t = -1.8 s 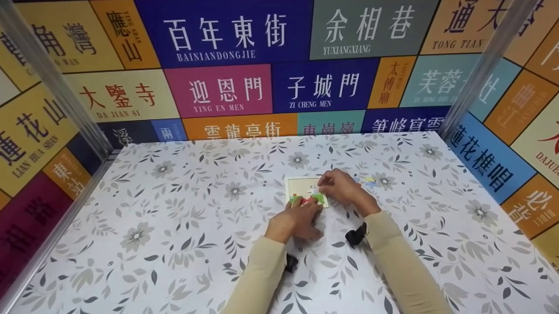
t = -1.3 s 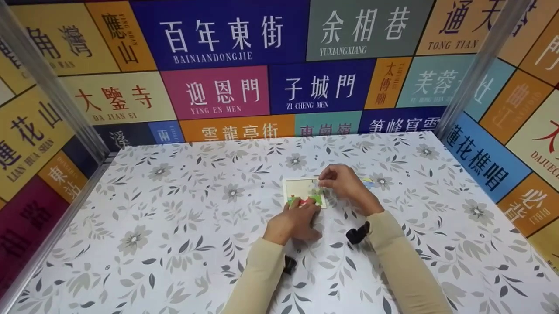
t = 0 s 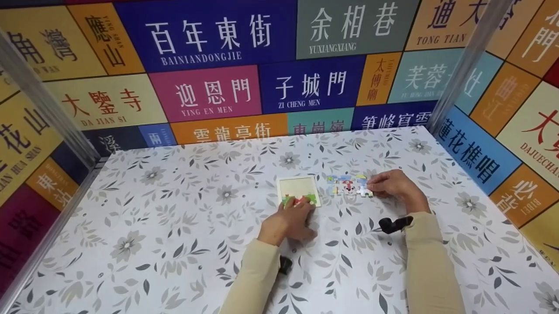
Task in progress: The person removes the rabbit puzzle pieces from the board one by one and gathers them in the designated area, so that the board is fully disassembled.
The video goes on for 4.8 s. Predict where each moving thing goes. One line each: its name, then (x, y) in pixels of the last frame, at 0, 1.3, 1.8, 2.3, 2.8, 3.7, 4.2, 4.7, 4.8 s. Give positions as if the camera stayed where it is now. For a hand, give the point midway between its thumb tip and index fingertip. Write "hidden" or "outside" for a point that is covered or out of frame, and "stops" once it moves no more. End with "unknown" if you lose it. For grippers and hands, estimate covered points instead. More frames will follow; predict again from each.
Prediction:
green corner puzzle piece: (287, 200) (287, 200) (287, 200) (287, 200) (287, 200) (286, 200) (288, 200) (316, 194) (325, 197)
right hand: (371, 182) (357, 176) (330, 180) (311, 177) (295, 187) (295, 188) (293, 188) (319, 180) (329, 183)

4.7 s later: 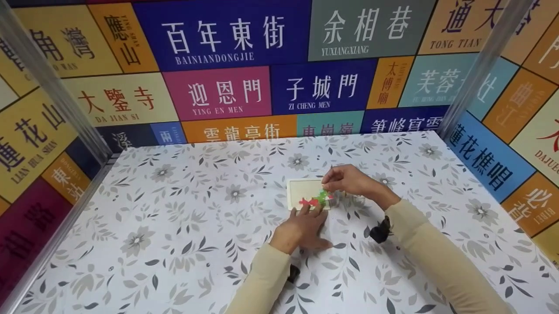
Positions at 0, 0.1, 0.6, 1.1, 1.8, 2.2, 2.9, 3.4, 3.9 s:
green corner puzzle piece: (325, 195) (334, 199) (349, 208) stops
right hand: (328, 182) (338, 185) (353, 197) (351, 198) (345, 191) (328, 186) (314, 189) (312, 192) (318, 195)

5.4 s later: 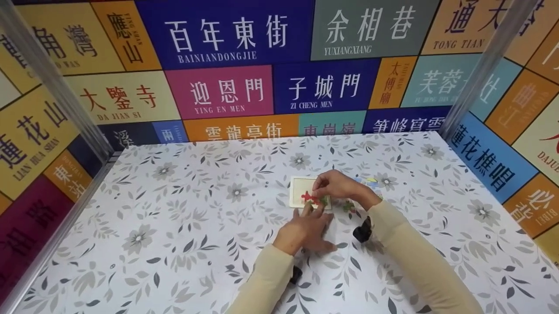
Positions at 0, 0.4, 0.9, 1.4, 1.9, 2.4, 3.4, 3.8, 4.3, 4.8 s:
red puzzle piece: (310, 197) (337, 191) (359, 208) (360, 208) (360, 208) (361, 209) hidden hidden hidden hidden
left hand: (339, 226) (340, 227) (339, 227) (338, 225) (339, 226) (339, 226) (304, 210) stops
right hand: (319, 189) (346, 184) (369, 198) (370, 200) (370, 201) (370, 200) (327, 192) (327, 194) (326, 192) (331, 182)

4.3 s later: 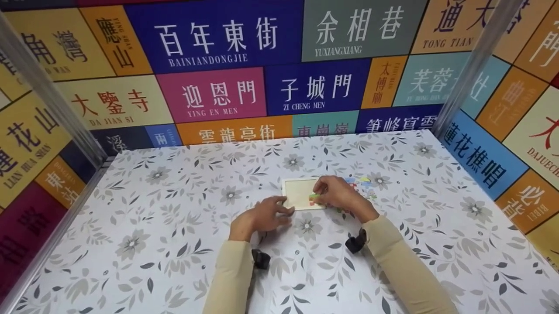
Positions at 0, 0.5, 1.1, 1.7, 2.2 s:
green and red corner puzzle piece: (314, 199) (317, 194) (361, 189) (378, 207) (375, 209)
right hand: (320, 192) (324, 183) (364, 180) (384, 197) (381, 199)

